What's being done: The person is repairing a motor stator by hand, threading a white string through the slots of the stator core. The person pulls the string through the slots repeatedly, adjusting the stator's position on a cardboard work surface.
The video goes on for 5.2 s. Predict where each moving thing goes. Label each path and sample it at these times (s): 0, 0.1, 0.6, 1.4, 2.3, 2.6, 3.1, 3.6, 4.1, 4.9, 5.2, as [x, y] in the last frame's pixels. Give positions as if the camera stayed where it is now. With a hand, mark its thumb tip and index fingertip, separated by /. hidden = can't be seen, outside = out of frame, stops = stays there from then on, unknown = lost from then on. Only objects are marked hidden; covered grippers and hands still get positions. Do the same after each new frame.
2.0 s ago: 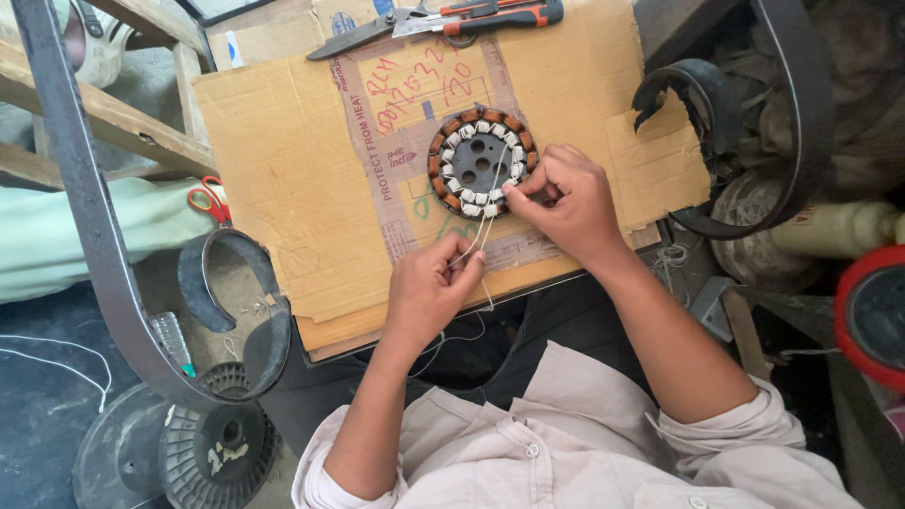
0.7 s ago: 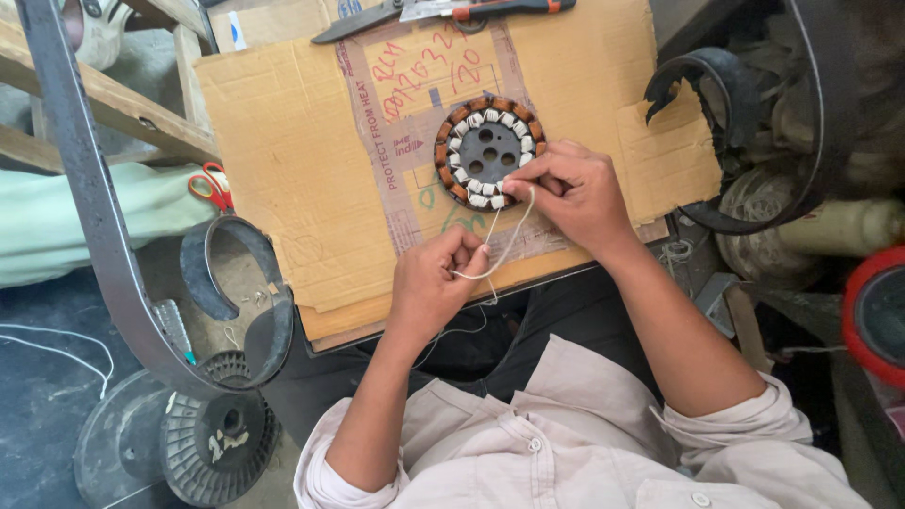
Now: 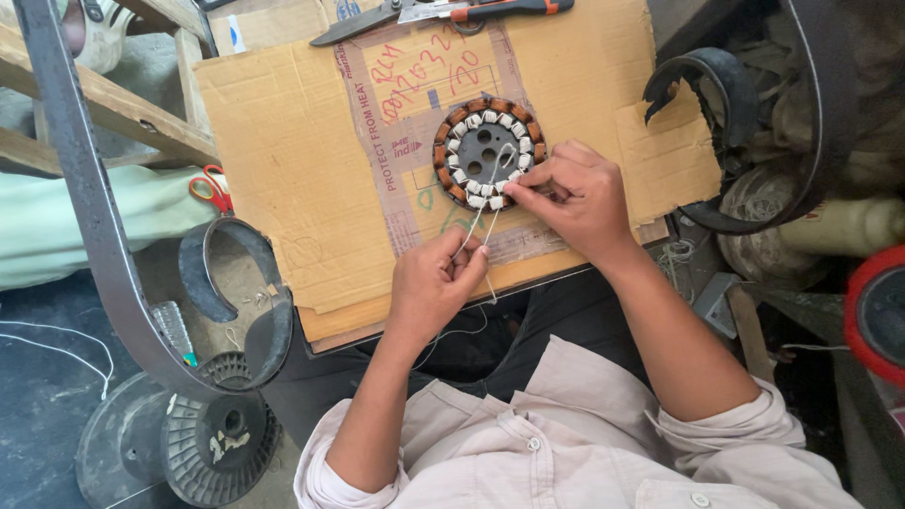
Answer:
white string: [489, 223] [489, 225] [489, 225] [489, 227] [487, 228] [487, 227] [483, 228] [483, 241] [511, 258] [511, 251] [507, 234]
left hand: [486, 249]/[473, 257] [485, 249]/[474, 257] [484, 249]/[473, 255] [483, 250]/[471, 256] [482, 250]/[471, 257] [482, 249]/[469, 257] [475, 247]/[465, 255] [459, 245]/[449, 236] [518, 175]/[546, 155] [502, 303]/[494, 254] [504, 287]/[499, 240]
right hand: [511, 189]/[526, 182] [511, 189]/[527, 183] [509, 190]/[515, 178] [494, 184]/[496, 154] [501, 188]/[512, 174] [516, 195]/[516, 172] [504, 226]/[518, 215] [504, 319]/[524, 319] [503, 335]/[525, 334] [542, 301]/[546, 291] [512, 252]/[527, 250]

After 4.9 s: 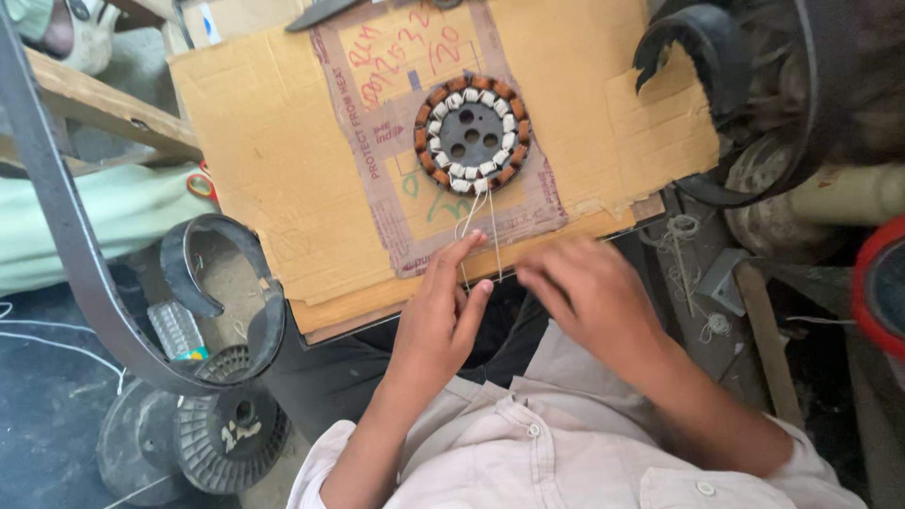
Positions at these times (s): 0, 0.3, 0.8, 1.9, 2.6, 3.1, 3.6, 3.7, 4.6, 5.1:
white string: [492, 233] [487, 216] [510, 235] [479, 232] [494, 256] [487, 261] [492, 264] [497, 262] [487, 272] [485, 278]
left hand: [486, 287]/[475, 237] [485, 270]/[477, 224] [491, 283]/[485, 241] [469, 301]/[471, 257] [455, 271]/[455, 259] [435, 364]/[439, 359] [409, 368]/[416, 354] [397, 365]/[401, 346] [484, 341]/[472, 342] [486, 322]/[471, 301]
right hand: [527, 284]/[531, 273] [495, 234]/[511, 232] [541, 333]/[542, 319] [484, 304]/[496, 298] [510, 371]/[518, 366] [506, 376]/[514, 374] [508, 370]/[515, 366] [510, 369]/[514, 365] [509, 369]/[515, 365] [511, 314]/[520, 303]

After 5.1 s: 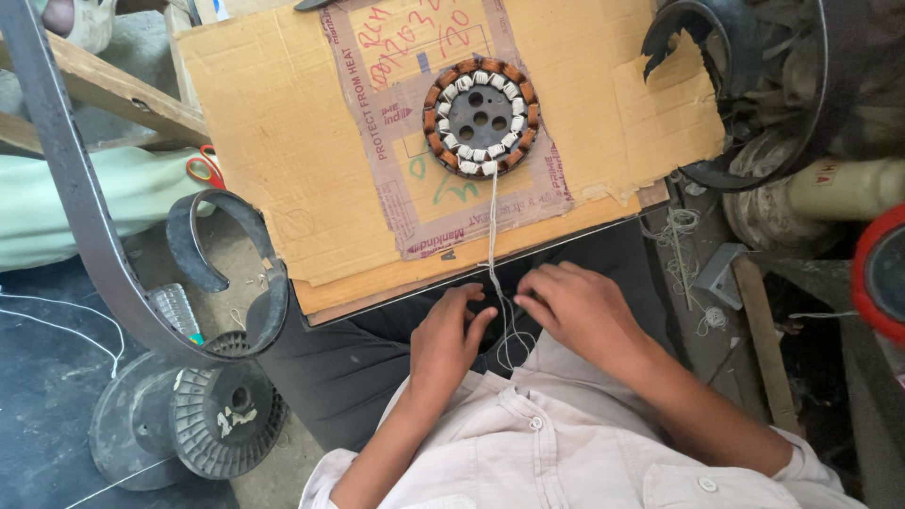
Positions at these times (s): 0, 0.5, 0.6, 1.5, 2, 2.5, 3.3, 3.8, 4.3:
white string: [492, 269] [496, 267] [496, 267] [487, 234] [486, 227] [493, 235] [499, 260] [493, 248] [500, 262]
left hand: [492, 312]/[477, 291] [491, 309]/[485, 300] [492, 302]/[484, 292] [472, 239]/[463, 218] [476, 227]/[468, 206] [470, 233]/[474, 218] [483, 236]/[469, 212] [446, 195]/[446, 187] [491, 197]/[490, 172]
right hand: [517, 304]/[526, 294] [492, 284]/[504, 284] [495, 288]/[507, 288] [484, 241]/[503, 224] [487, 229]/[500, 227] [484, 261]/[498, 259] [490, 327]/[510, 320] [482, 278]/[504, 283] [508, 281]/[533, 277]

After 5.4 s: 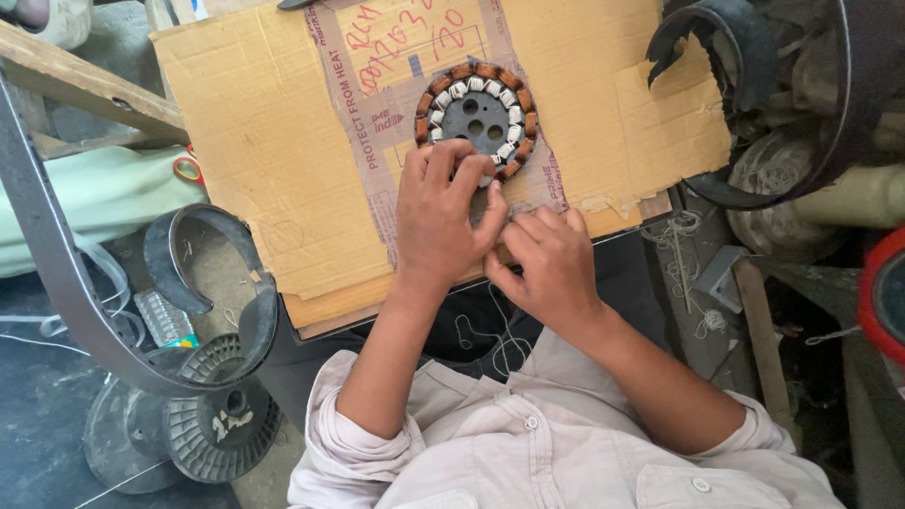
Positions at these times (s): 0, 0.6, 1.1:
right hand: [488, 252]/[506, 247] [503, 268]/[528, 274] [503, 273]/[524, 277]

